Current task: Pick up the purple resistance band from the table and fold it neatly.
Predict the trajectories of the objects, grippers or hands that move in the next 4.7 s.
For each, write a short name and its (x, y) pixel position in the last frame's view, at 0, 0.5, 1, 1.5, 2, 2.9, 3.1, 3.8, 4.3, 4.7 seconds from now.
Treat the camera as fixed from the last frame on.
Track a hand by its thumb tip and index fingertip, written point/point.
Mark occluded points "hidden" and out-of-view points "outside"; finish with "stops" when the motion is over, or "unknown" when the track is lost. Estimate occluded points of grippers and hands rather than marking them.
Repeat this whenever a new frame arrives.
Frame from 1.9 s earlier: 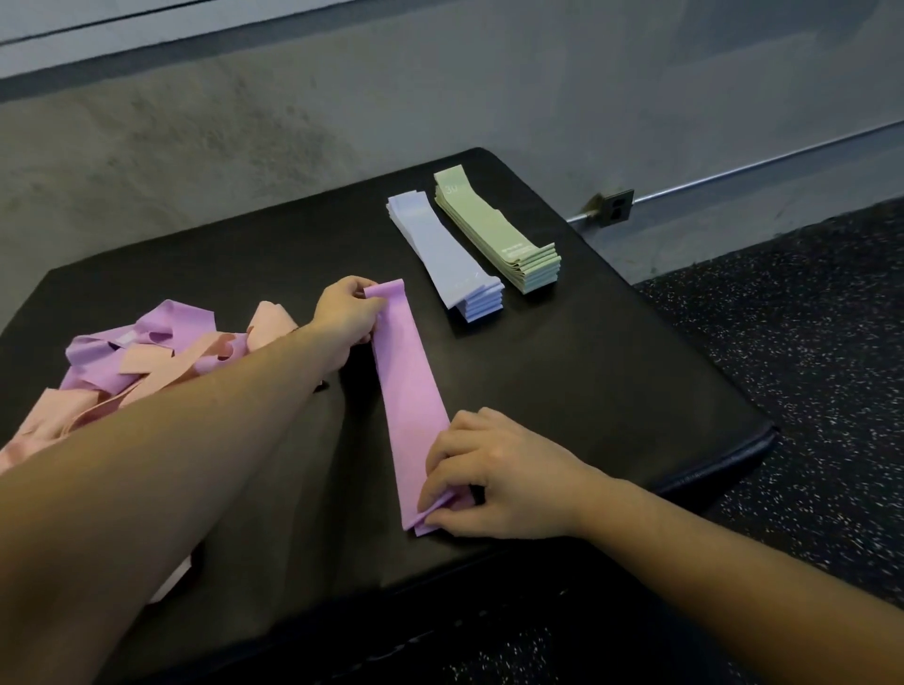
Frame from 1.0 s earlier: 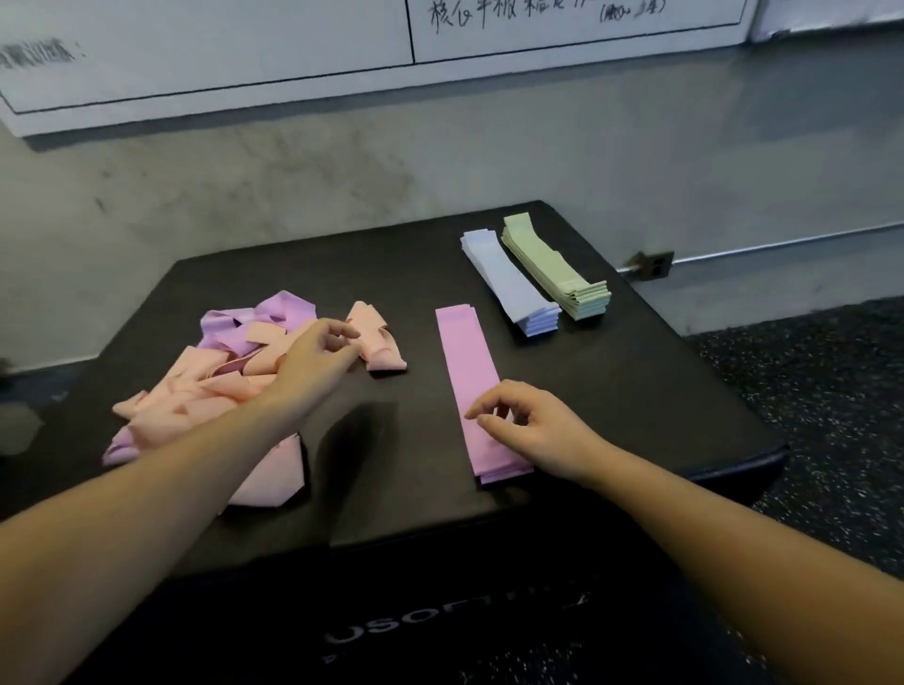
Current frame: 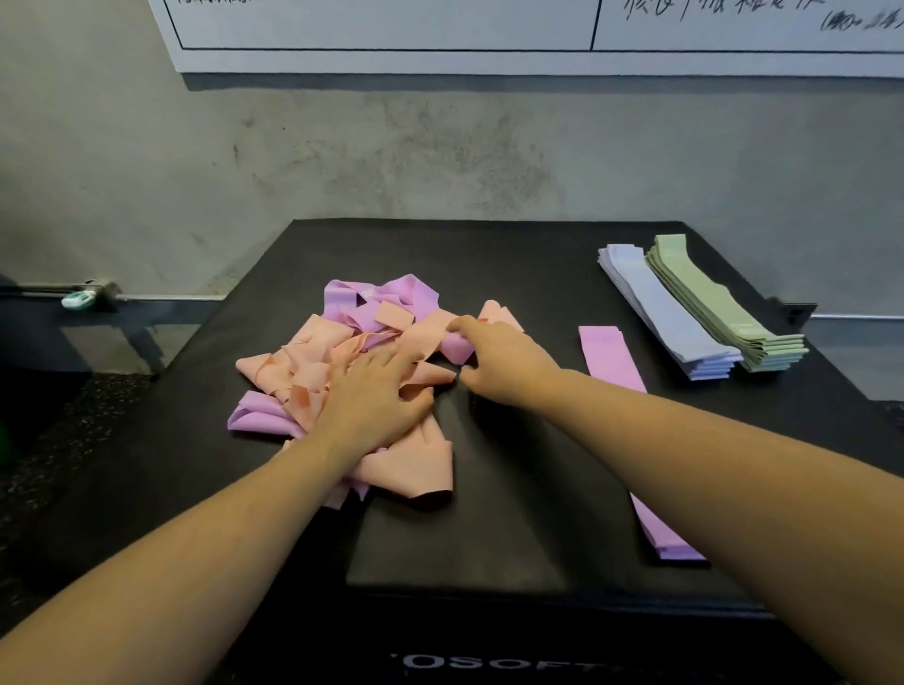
purple resistance band: (455, 346) (485, 339) (524, 298) (551, 387) (635, 437) (804, 573) (756, 538) (815, 604) outside (897, 614)
left hand: (426, 384)/(434, 358) (431, 387)/(431, 358) (438, 398)/(420, 360) (539, 309)/(560, 316) (749, 407)/(735, 381) outside outside outside outside outside
right hand: (460, 366)/(448, 329) (490, 329)/(499, 327) (570, 274)/(549, 272) (650, 262)/(611, 268) (854, 281)/(844, 315) outside outside outside outside outside

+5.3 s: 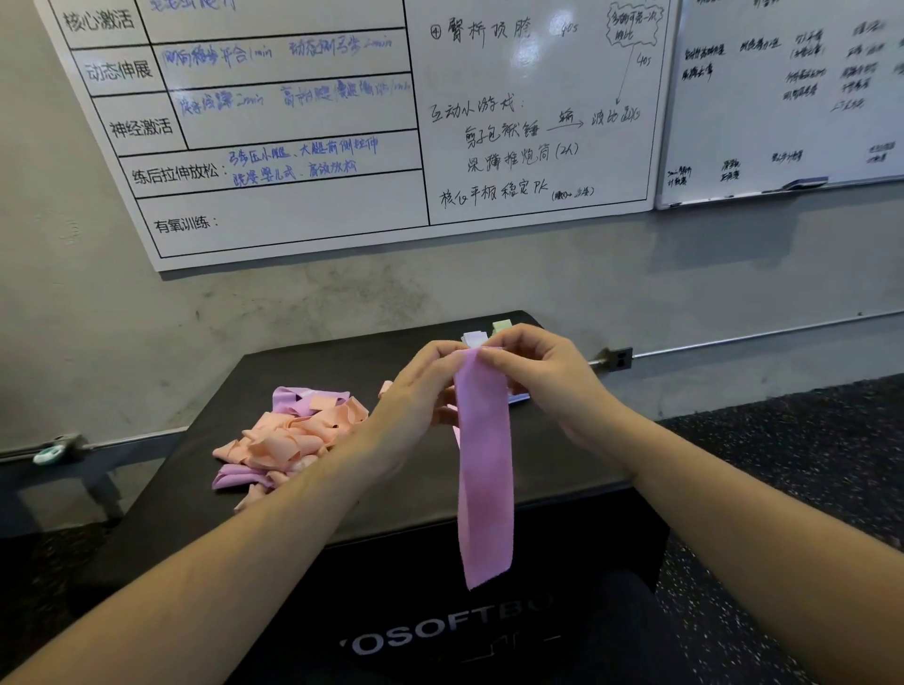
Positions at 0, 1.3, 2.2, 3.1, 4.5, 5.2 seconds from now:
purple resistance band: (484, 466) (479, 393) (470, 414) (472, 442) (466, 422) (466, 422)
purple resistance band: (236, 477) hidden hidden hidden (248, 471) (281, 481)
left hand: (471, 354)/(482, 359) (417, 331)/(421, 330) (435, 374)/(434, 368) (452, 389)/(454, 379) (247, 473)/(258, 458) (271, 494)/(281, 475)
right hand: (481, 353)/(480, 355) (543, 452)/(542, 442) (519, 454)/(506, 448) (487, 484)/(483, 484) (309, 469)/(291, 474) (314, 469)/(289, 451)

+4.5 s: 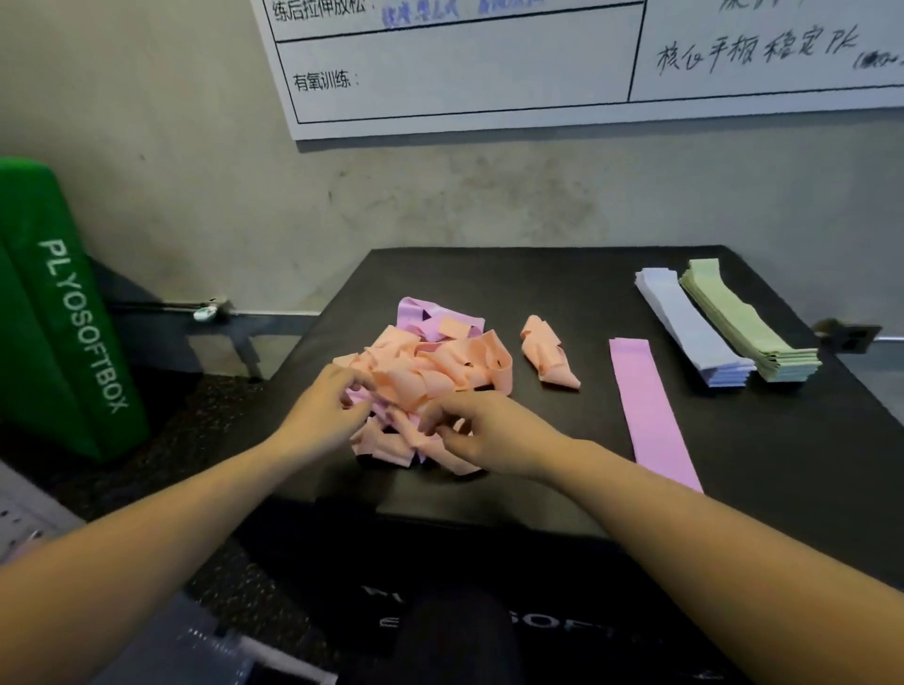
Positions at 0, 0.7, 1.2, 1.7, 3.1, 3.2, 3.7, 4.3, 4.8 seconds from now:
purple resistance band: (367, 403) (399, 419) (407, 398) (446, 338) (725, 514) (744, 514) (762, 483) (821, 576) (846, 575)
left hand: (367, 407)/(381, 395) (390, 434)/(403, 414) (392, 392)/(393, 393) (435, 364)/(427, 333) (749, 386)/(734, 391) (729, 365)/(735, 395) (837, 356)/(831, 400) (902, 482)/(848, 405) (795, 395)/(806, 399)
right hand: (442, 432)/(420, 434) (441, 419)/(415, 391) (432, 388)/(424, 384) (492, 309)/(456, 312) (888, 332)/(900, 344) (894, 347)/outside (835, 430)/(819, 359) outside outside/(900, 406)

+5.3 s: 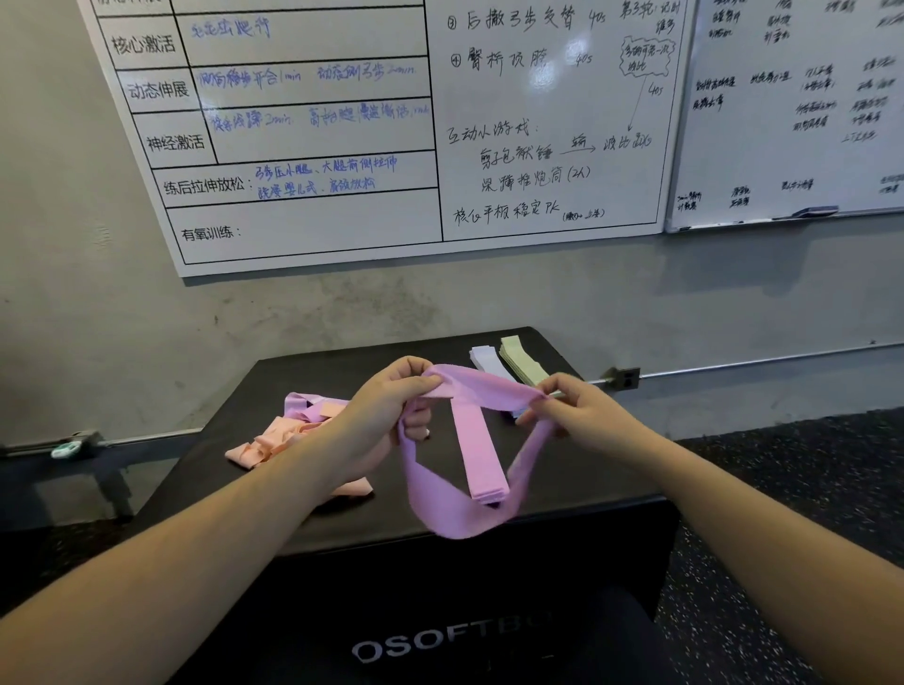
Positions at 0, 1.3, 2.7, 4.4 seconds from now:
purple resistance band: (469, 452) (554, 446) (528, 448) (458, 420)
left hand: (437, 384)/(434, 383) (533, 395)/(527, 381) (520, 377)/(536, 381) unknown
right hand: (527, 401)/(528, 406) (517, 379)/(521, 354) (520, 355)/(520, 353) (543, 475)/(529, 466)

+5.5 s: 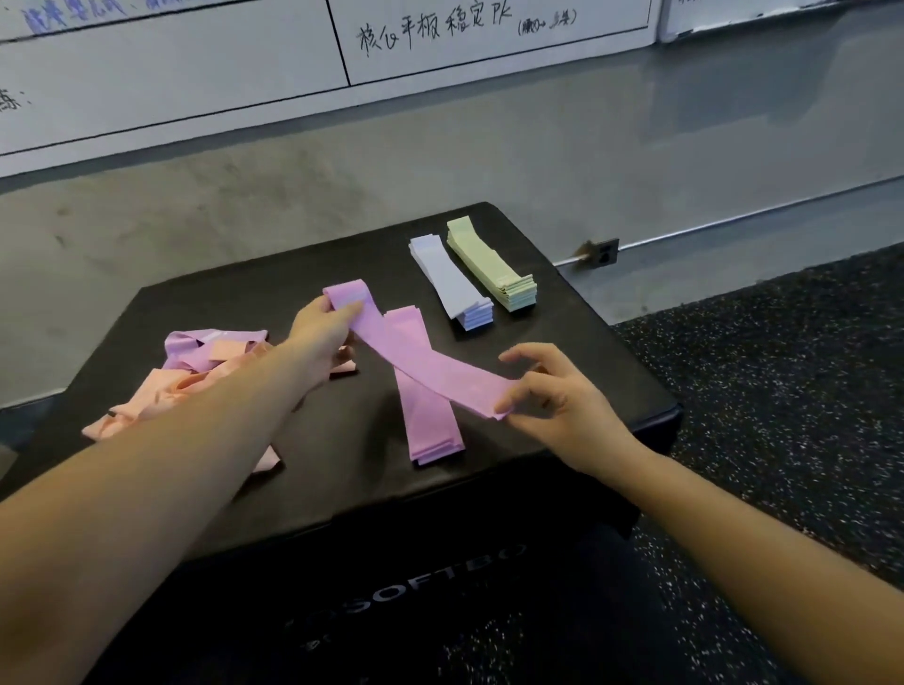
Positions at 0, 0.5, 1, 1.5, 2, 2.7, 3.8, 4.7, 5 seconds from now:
purple resistance band: (417, 360) (416, 362) (415, 371) (412, 417) stops
purple resistance band: (208, 347) (208, 347) (208, 347) (208, 347) (208, 347) (208, 347) (237, 341) (292, 331) (311, 358)
left hand: (358, 304)/(356, 304) (397, 308)/(392, 307) (392, 317)/(393, 310) (385, 318)/(379, 301) (274, 350)/(287, 340) (201, 399)/(215, 393) (193, 403)/(189, 374) (227, 316)/(233, 325) (297, 322)/(279, 304)
right hand: (502, 419)/(504, 414) (424, 430)/(417, 418) (428, 446)/(421, 438) (424, 416)/(420, 415) (381, 369)/(380, 371) (228, 350)/(214, 350) (244, 323)/(248, 319) (236, 294)/(260, 293) (253, 291)/(288, 308)

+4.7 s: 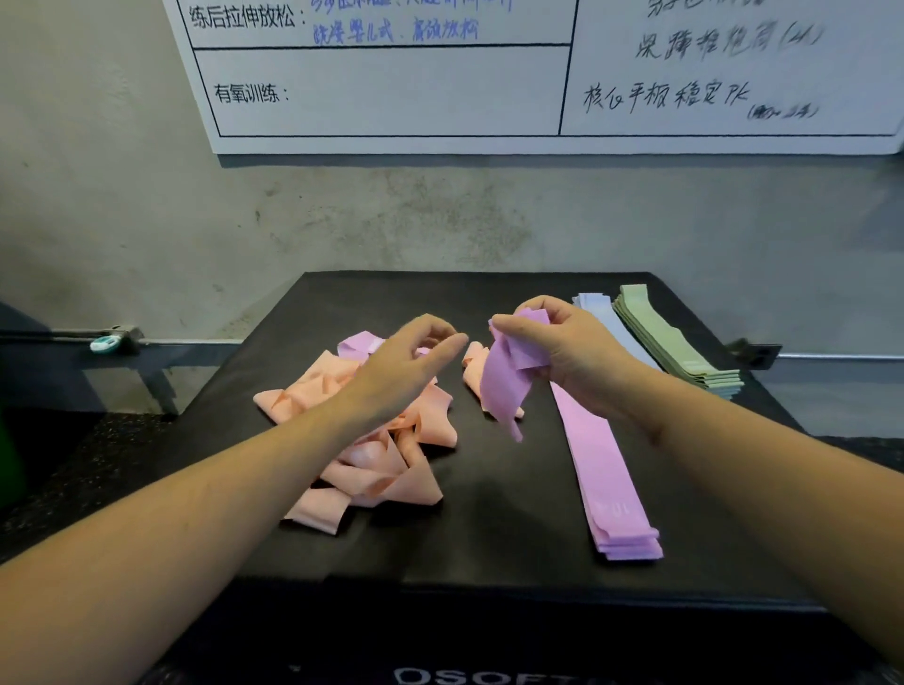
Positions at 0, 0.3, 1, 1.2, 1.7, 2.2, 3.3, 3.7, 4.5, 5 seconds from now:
purple resistance band: (510, 367) (538, 405) (638, 429) (637, 428) (663, 470) (667, 508) (728, 438) (730, 429) (709, 435) (688, 430)
left hand: (466, 337)/(462, 346) (565, 370)/(548, 345) (632, 387)/(651, 384) (634, 411)/(656, 409) (687, 452)/(668, 396) (720, 350)/(767, 368) (768, 315)/(808, 325) (711, 273)/(730, 282) (609, 327)/(624, 339) (601, 337)/(604, 343)
right hand: (494, 320)/(512, 324) (537, 326)/(560, 352) (659, 405)/(636, 412) (693, 391)/(695, 380) (758, 367)/(739, 337) (777, 387)/(753, 335) (792, 459)/(775, 474) (820, 548)/(781, 512) outside (891, 587)/(867, 567)

